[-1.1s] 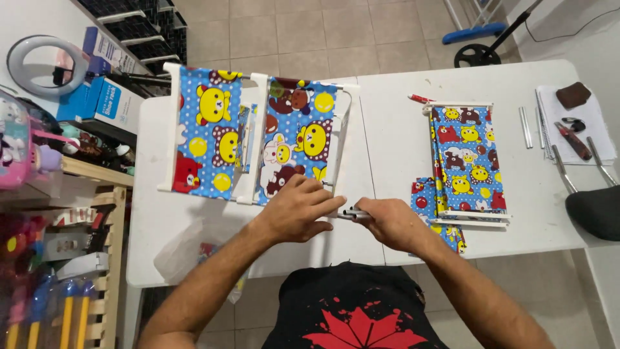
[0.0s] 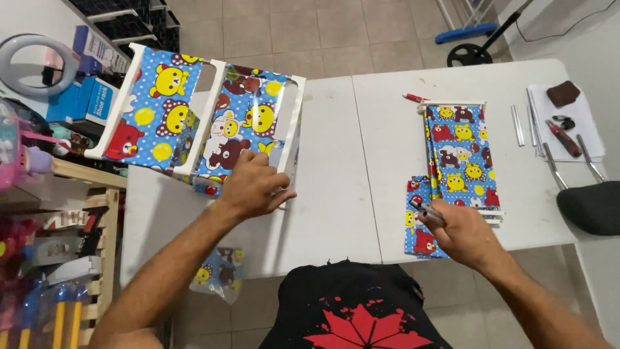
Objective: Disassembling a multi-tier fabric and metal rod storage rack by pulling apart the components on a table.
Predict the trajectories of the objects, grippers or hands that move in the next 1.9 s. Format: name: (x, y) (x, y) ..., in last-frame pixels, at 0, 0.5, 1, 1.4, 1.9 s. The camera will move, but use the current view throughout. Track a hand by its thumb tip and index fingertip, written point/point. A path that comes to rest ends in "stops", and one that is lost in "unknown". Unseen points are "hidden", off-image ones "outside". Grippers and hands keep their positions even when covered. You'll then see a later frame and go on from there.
blue cartoon-print fabric rack with white frame: (199, 121) (200, 130) (257, 158) stops
bundle of metal rods: (427, 211) (422, 254) (510, 200) (521, 150) (515, 129)
left hand: (293, 188)/(280, 186) (289, 182)/(279, 167) (430, 240)/(427, 239) (446, 246)/(448, 240) (430, 270)/(427, 273)
right hand: (423, 219)/(432, 223) (423, 229)/(417, 228) (500, 195)/(496, 194) (514, 153)/(514, 149) (519, 138)/(523, 134)

